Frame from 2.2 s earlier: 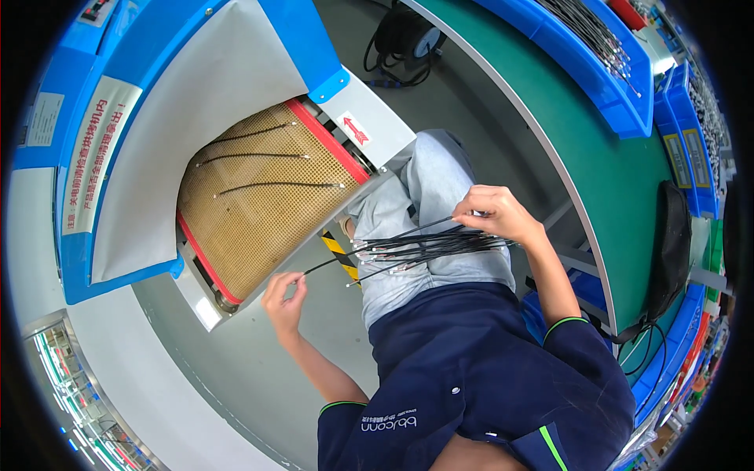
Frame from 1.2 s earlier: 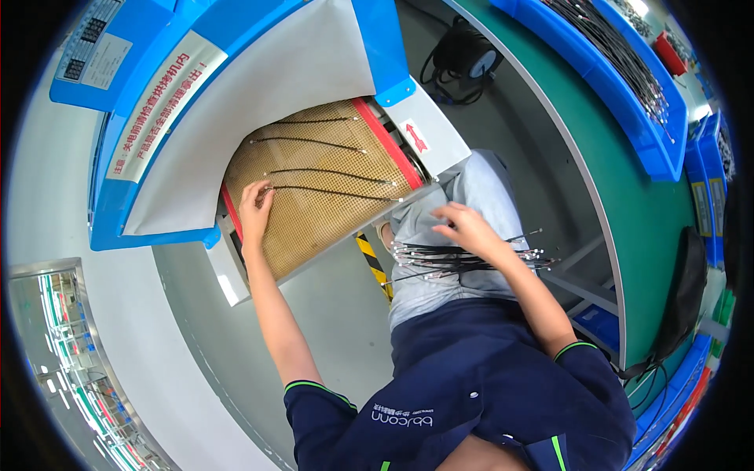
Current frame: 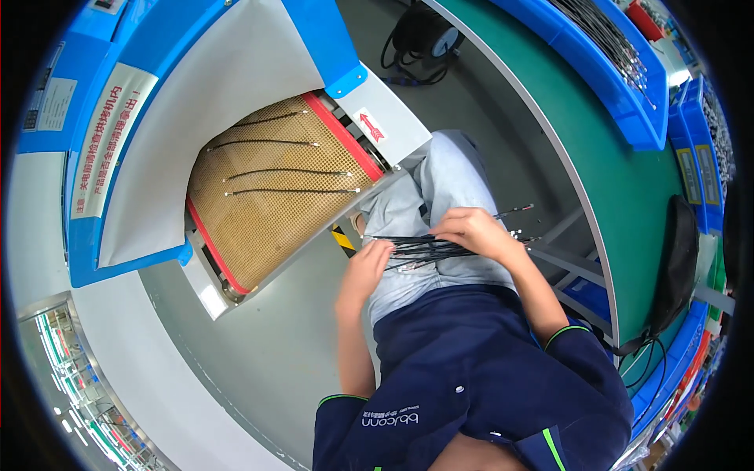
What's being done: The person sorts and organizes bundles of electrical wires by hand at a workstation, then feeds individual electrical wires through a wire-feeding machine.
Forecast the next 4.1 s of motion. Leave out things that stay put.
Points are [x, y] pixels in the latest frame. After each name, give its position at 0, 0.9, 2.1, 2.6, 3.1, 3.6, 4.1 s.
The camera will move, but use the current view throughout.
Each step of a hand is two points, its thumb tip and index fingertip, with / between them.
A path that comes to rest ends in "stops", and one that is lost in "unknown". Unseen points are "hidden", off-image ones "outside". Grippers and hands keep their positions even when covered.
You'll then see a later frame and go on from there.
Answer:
black wire with metal ends: [450, 226] [464, 230] [462, 232] [413, 227] [411, 229] [404, 232] [374, 228]
left hand: [391, 251]/[390, 247] [416, 257]/[410, 250] [408, 255]/[408, 249] [336, 257]/[333, 253] [327, 262]/[324, 258] [323, 268]/[320, 264] [291, 249]/[288, 246]
right hand: [440, 239]/[436, 231] [426, 252]/[421, 247] [431, 251]/[429, 243] [477, 221]/[477, 215] [476, 214]/[476, 210] [471, 218]/[476, 215] [444, 226]/[445, 225]

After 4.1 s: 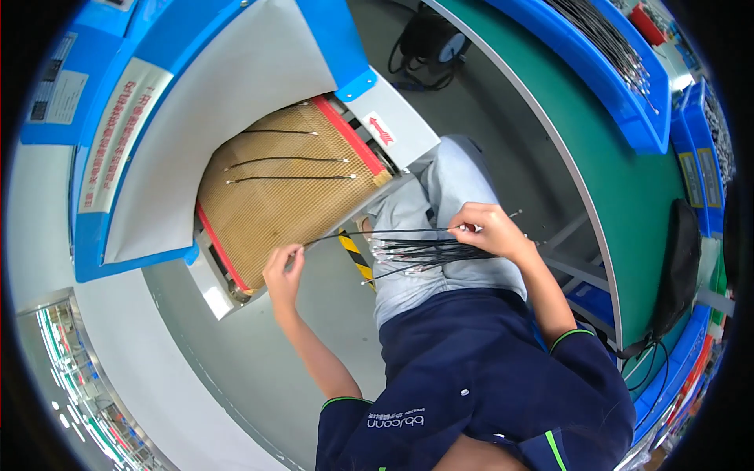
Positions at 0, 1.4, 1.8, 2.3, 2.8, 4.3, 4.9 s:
black wire with metal ends: [383, 231] [305, 179] stops
black wire with metal ends: hidden hidden hidden [451, 235] [470, 225] [422, 236] [419, 238]
left hand: [299, 251]/[296, 247] [391, 252]/[390, 236] [392, 261]/[388, 254] [392, 261]/[391, 255] [419, 261]/[414, 255] [350, 265]/[347, 259] [337, 268]/[333, 264]
right hand: [452, 230]/[453, 228] [459, 247]/[463, 241] [469, 241]/[466, 234] [458, 237]/[457, 232] [433, 258]/[425, 253] [485, 229]/[482, 218] [480, 224]/[478, 217]

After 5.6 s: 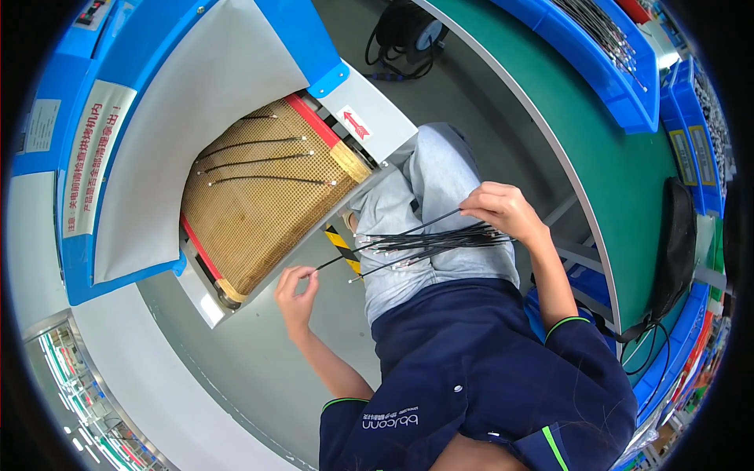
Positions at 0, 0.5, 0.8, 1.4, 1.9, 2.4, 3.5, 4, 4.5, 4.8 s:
black wire with metal ends: [397, 235] [393, 238] [391, 245] [390, 251] [386, 252] [321, 234] [272, 185] stops
left hand: [314, 273]/[310, 269] [312, 277]/[308, 274] [312, 281]/[307, 277] [308, 281]/[303, 278] [305, 279]/[301, 276] [254, 242]/[250, 242] [338, 244]/[339, 234] [375, 258]/[374, 247] [363, 256]/[363, 253] [358, 254]/[360, 252]
right hand: [466, 213]/[465, 206] [464, 217]/[463, 210] [462, 219]/[462, 212] [461, 226]/[463, 222] [463, 235]/[464, 231] [402, 229]/[406, 223] [450, 241]/[454, 234] [452, 229]/[454, 223] [471, 220]/[467, 214] [472, 219]/[465, 210]

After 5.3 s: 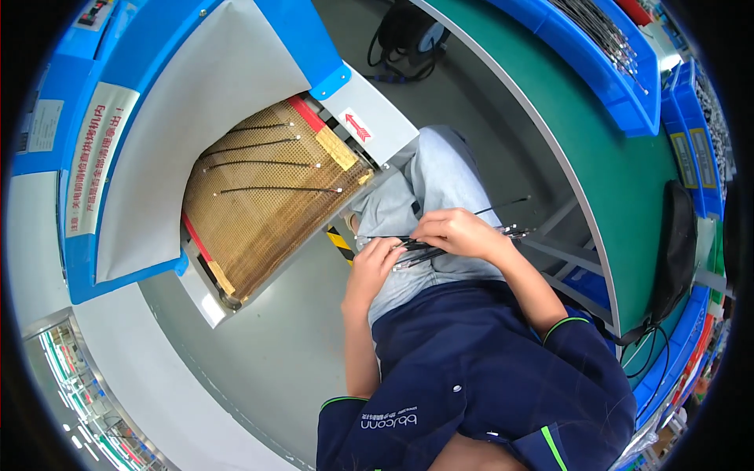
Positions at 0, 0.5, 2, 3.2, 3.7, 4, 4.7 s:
black wire with metal ends: [462, 219] [459, 223] [398, 221] [350, 227] [274, 208] [282, 192] [282, 192]
left hand: [400, 249]/[397, 243] [404, 253]/[400, 248] [320, 267]/[315, 264] [280, 258]/[277, 256] [230, 204]/[227, 202] [223, 209]/[214, 200] [366, 259]/[364, 251]
right hand: [423, 242]/[416, 236] [419, 249]/[413, 243] [467, 203]/[466, 198] [432, 215]/[434, 211] [359, 220]/[358, 204] [439, 236]/[437, 223] [457, 232]/[460, 227]

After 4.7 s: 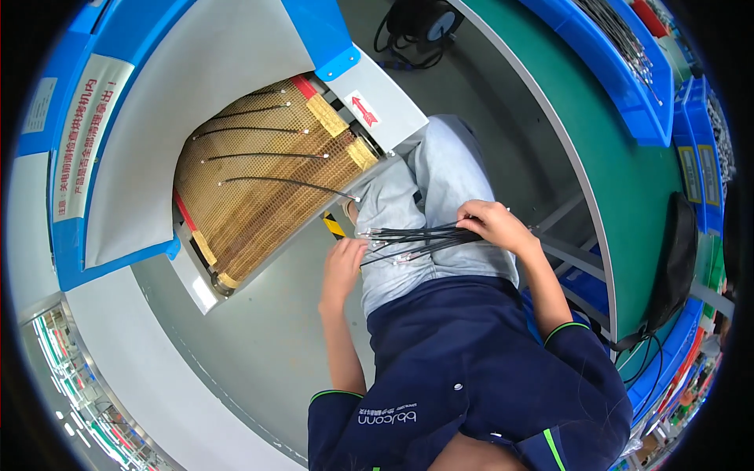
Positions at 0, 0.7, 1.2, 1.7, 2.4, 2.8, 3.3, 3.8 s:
black wire with metal ends: hidden [443, 220] [450, 213] [472, 214] [467, 221] [464, 226] [465, 222] [423, 221]
left hand: [364, 248]/[362, 240] [380, 246]/[380, 242] [378, 248]/[381, 244] [403, 241]/[404, 234] [411, 248]/[406, 242] [409, 243]/[406, 236] [404, 245]/[405, 238] [348, 251]/[344, 248]
right hand: [460, 225]/[463, 220] [453, 226]/[448, 219] [464, 213]/[460, 206] [426, 239]/[426, 231] [424, 242]/[420, 237] [423, 240]/[421, 236] [428, 238]/[427, 232] [476, 210]/[477, 204]

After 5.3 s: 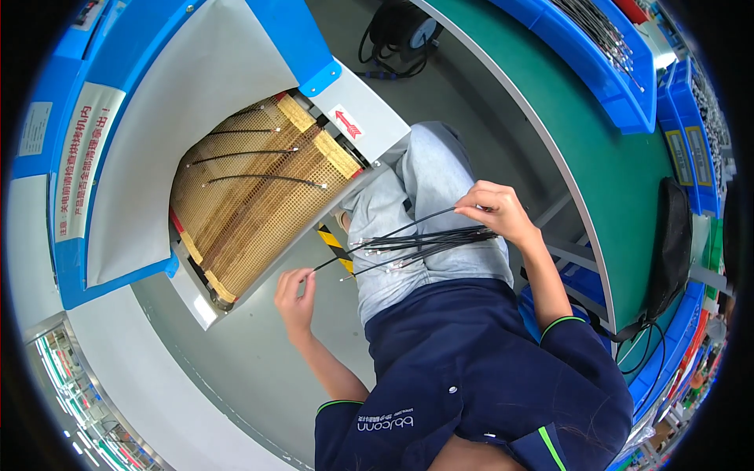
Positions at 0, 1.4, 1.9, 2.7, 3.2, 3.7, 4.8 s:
black wire with metal ends: [394, 233] [271, 207] [270, 198] stops
black wire with metal ends: hidden hidden hidden [428, 230] [450, 221] [454, 218] [457, 224]
left hand: [310, 273]/[308, 271] [220, 203]/[217, 201] [242, 223]/[235, 214] [365, 257]/[365, 250] [393, 252]/[391, 248] [395, 250]/[390, 242] [392, 254]/[391, 248]
right hand: [459, 212]/[459, 207] [348, 222]/[345, 201] [437, 239]/[440, 233] [446, 232]/[445, 223] [417, 242]/[413, 236] [408, 247]/[406, 240] [417, 245]/[412, 241]

